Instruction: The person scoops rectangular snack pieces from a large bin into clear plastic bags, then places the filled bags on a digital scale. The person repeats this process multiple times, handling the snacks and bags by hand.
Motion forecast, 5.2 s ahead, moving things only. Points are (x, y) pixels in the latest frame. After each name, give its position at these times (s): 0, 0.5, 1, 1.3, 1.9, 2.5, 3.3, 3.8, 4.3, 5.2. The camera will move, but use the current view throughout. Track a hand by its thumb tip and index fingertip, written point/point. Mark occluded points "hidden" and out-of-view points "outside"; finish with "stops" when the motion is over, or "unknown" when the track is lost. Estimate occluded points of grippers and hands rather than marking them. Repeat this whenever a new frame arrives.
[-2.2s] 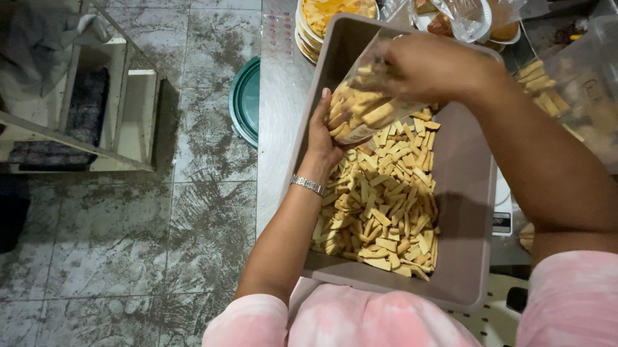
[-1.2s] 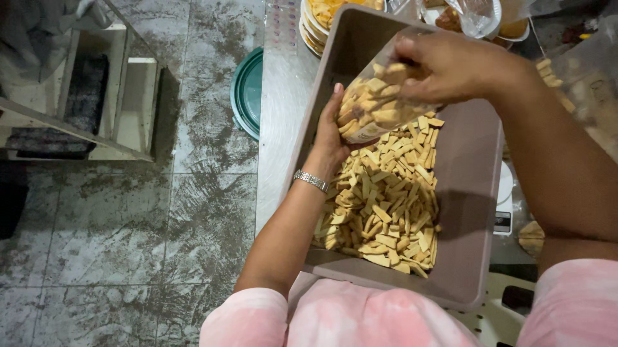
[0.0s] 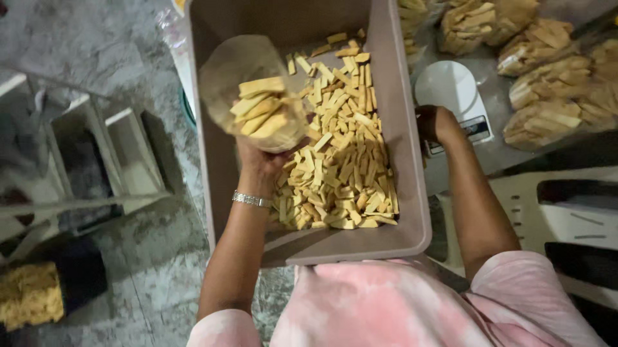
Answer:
clear plastic bag filled with snack pieces: (259, 101) (363, 104) (420, 95) (458, 84) (449, 98) (447, 101) (370, 102) (378, 101) (387, 104) (473, 99)
left hand: (236, 116)/(269, 105) (318, 96)/(358, 96) (338, 94)/(373, 98) (338, 108)/(355, 105) (336, 106)/(351, 119) (339, 109)/(338, 130) (400, 152)/(358, 104) (402, 152)/(350, 96) (403, 151)/(355, 92) (367, 116)/(349, 87)
right hand: (415, 122)/(414, 118) (413, 158)/(400, 90) (484, 91)/(477, 85) (488, 81)/(492, 77) (515, 106)/(511, 96) (469, 105)/(478, 98) (471, 117)/(485, 104) (451, 152)/(472, 132) (485, 124)/(499, 78) (533, 87)/(523, 87)

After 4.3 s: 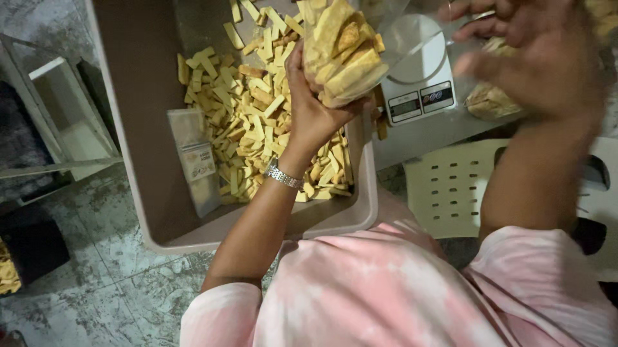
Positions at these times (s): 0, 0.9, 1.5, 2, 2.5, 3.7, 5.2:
clear plastic bag filled with snack pieces: (344, 50) (441, 31) (426, 38) (426, 38) (426, 38) (426, 38) (500, 23)
left hand: (369, 104)/(305, 40) (323, 68)/(299, 34) (320, 64)/(297, 33) (325, 65)/(300, 33) (263, 40)/(245, 19) (271, 43)/(255, 17) (269, 46)/(253, 18)
right hand: (454, 60)/outside (507, 8)/(497, 9) (492, 40)/(495, 16) (512, 37)/(513, 23) (346, 132)/(334, 129) (501, 1)/outside (562, 23)/(554, 25)

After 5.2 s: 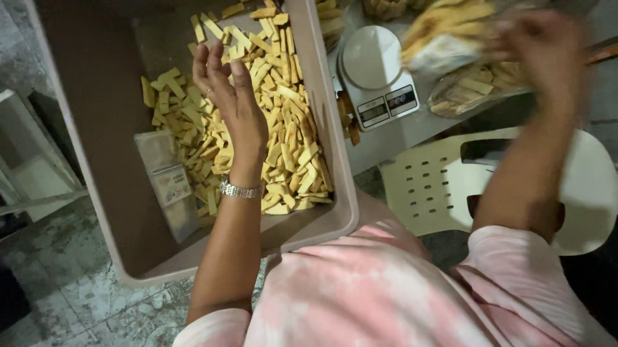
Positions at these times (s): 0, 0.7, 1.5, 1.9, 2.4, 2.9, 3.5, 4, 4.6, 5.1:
clear plastic bag filled with snack pieces: (449, 34) (556, 53) hidden hidden (452, 108) stops
clear plastic bag with printed label: (169, 186) (169, 186) (169, 186) (175, 208) (148, 123) (157, 138) (114, 183) (136, 165) (142, 156) (146, 150)
left hand: (235, 66)/(218, 41) (244, 69)/(229, 44) (181, 139)/(173, 125) (179, 127)/(177, 132) (170, 115)/(175, 116) (190, 63)/(210, 66) (171, 69)/(206, 98) (190, 67)/(212, 97) (200, 85)/(225, 91) (207, 89)/(222, 88)
right hand: (503, 31)/(497, 33) (562, 65)/(569, 61) unknown

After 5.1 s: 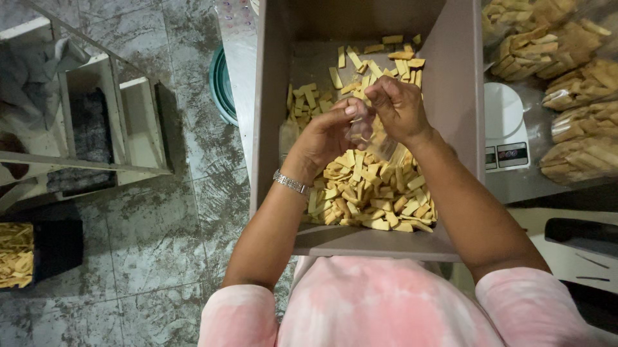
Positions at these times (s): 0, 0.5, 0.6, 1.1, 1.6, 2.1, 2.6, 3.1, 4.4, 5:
clear plastic bag with printed label: (371, 133) (361, 116) (356, 110) (349, 71) (343, 99) (408, 103) (361, 135) (361, 126) (331, 97) (327, 90)
left hand: (353, 108)/(361, 111) (354, 106)/(355, 105) (351, 105)/(351, 100) (323, 96)/(326, 89) (327, 111)/(339, 69) (407, 165)/(416, 129) (303, 84)/(318, 89) (305, 79)/(321, 63) (276, 82)/(296, 76) (274, 83)/(283, 73)
right hand: (370, 92)/(371, 99) (361, 87)/(374, 81) (359, 88)/(373, 86) (382, 78)/(380, 78) (361, 97)/(347, 91) (362, 80)/(357, 58) (320, 143)/(311, 122) (343, 113)/(322, 115) (412, 87)/(397, 85) (422, 100)/(420, 93)

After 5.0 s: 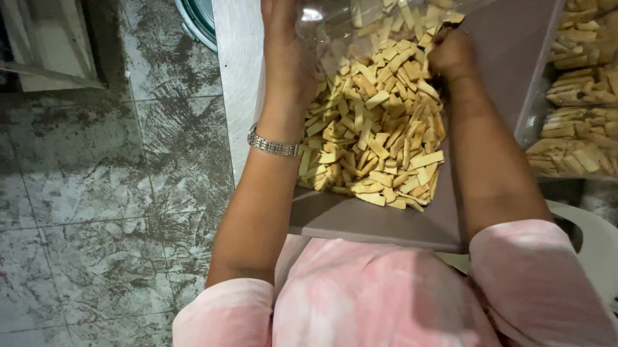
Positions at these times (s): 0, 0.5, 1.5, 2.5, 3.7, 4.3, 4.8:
clear plastic bag with printed label: (367, 27) (373, 29) (363, 26) (365, 26) (374, 29) (384, 27) (401, 13)
handful of yellow rectangular snack pieces: hidden (407, 70) (404, 62) (408, 64) (415, 58) (430, 35) (445, 14)
left hand: outside outside outside outside outside (318, 8)/outside outside
right hand: (434, 53)/(432, 43) (390, 89)/(404, 42) (404, 73)/(396, 51) (410, 80)/(419, 48) (407, 42)/(410, 49) (421, 22)/(426, 20) (425, 22)/outside

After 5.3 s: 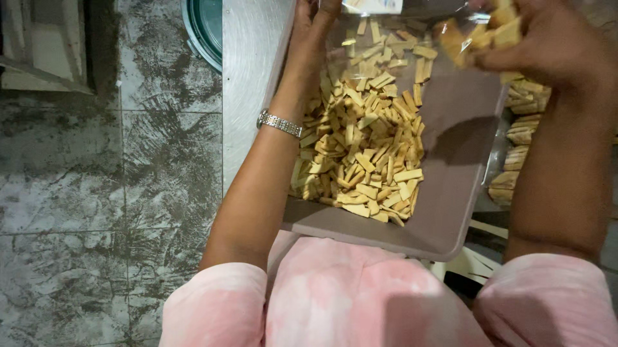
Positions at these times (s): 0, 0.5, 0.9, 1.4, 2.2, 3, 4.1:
clear plastic bag with printed label: (396, 34) (398, 26) (399, 35) (401, 41) (393, 64) (418, 88) (455, 123)
handful of yellow rectangular snack pieces: (485, 34) (490, 27) (495, 46) (484, 55) (457, 90) (391, 83) (400, 107)
left hand: (329, 6)/outside (334, 14)/outside (329, 8)/outside (321, 0)/outside (337, 5)/outside (376, 25)/(377, 32) (419, 75)/(424, 53)
right hand: (483, 58)/(483, 23) (472, 39)/outside (474, 57)/(497, 18) (459, 75)/(489, 39) (443, 117)/(444, 57) (401, 110)/(406, 63) (404, 116)/(406, 121)

